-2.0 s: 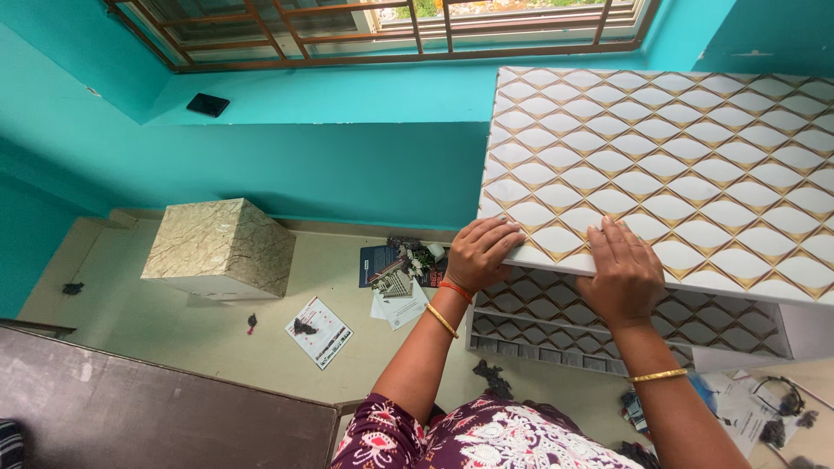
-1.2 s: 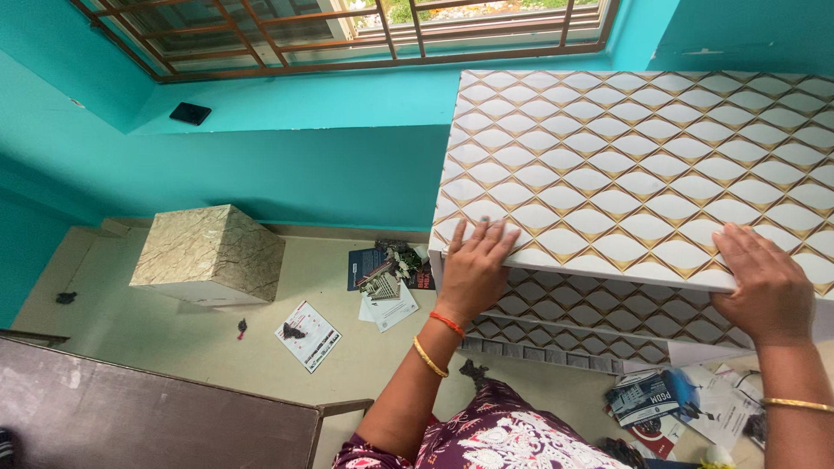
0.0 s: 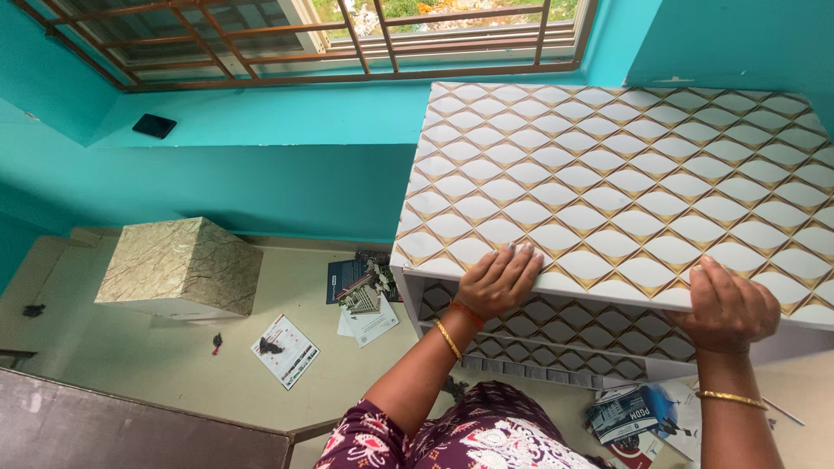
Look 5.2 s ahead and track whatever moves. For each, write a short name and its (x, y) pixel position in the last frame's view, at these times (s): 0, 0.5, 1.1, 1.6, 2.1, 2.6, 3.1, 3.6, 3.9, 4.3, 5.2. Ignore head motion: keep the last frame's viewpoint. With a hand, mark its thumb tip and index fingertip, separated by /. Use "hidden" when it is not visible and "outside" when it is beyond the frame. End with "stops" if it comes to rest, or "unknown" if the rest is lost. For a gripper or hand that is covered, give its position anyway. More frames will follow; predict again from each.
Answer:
white and gold diamond-patterned shelf unit: (619, 193) (613, 191) (597, 192) (557, 195) (550, 194) (550, 182) (546, 164) (558, 179) (557, 183) (561, 182) (556, 150)
left hand: (532, 268)/(538, 253) (538, 282)/(549, 258) (479, 299)/(503, 275) (462, 306)/(480, 273) (458, 311)/(484, 286) (458, 310)/(482, 291) (442, 289)/(463, 283) (475, 212)/(498, 201) (483, 205)/(506, 194) (501, 180)/(525, 168) (494, 152)/(504, 151)
right hand: (669, 282)/(694, 278) (673, 280)/(702, 284) (667, 298)/(690, 285) (488, 287)/(501, 256) (493, 280)/(502, 273) (503, 286)/(508, 282) (496, 290)/(513, 288) (487, 303)/(509, 293) (445, 313)/(496, 270) (510, 327)/(547, 316) unknown

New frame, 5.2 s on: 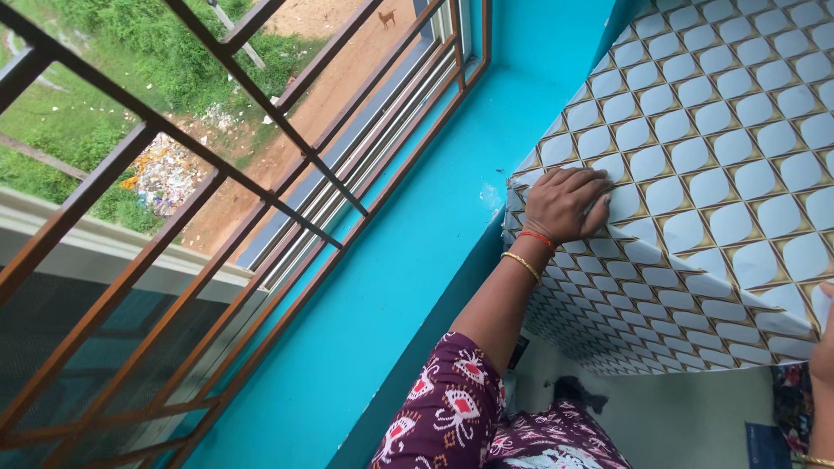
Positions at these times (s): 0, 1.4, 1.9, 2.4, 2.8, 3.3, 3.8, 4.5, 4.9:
white and gold diamond-patterned shelf unit: (717, 143) (743, 122) (790, 124) (831, 144) (827, 154) (783, 141) (756, 126) (730, 131) (741, 146)
left hand: (604, 194)/(608, 185) (575, 180)/(585, 164) (658, 218)/(651, 182) (666, 251)/(675, 224) (659, 254)/(668, 226) (633, 224)/(639, 198) (564, 187)/(574, 171) (567, 187)/(577, 169) (572, 180)/(579, 159)

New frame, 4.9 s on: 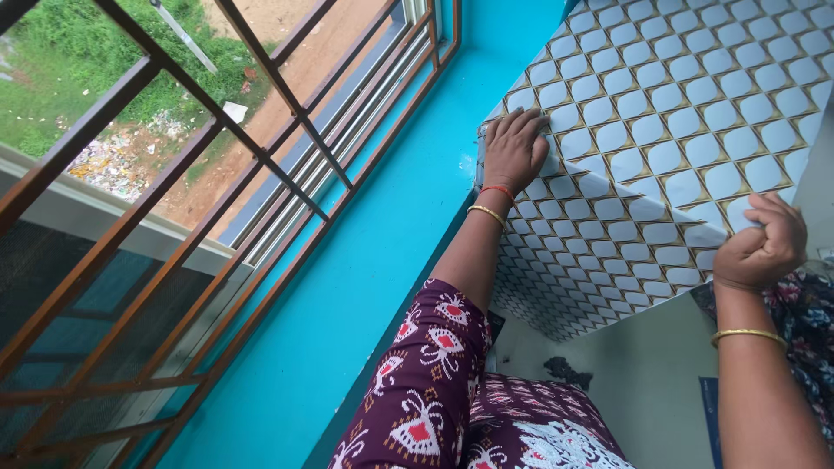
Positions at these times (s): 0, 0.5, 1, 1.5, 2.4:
white and gold diamond-patterned shelf unit: (684, 91) (706, 78) (713, 99) (701, 97) (694, 107)
left hand: (539, 139)/(545, 119) (575, 145)/(546, 119) (647, 194)/(639, 162) (656, 196)/(633, 158) (643, 215)/(636, 170)
right hand: (767, 228)/(747, 221) (750, 222)/(731, 227) (747, 229)/(731, 231) (743, 228)/(727, 223) (742, 228)/(731, 216)

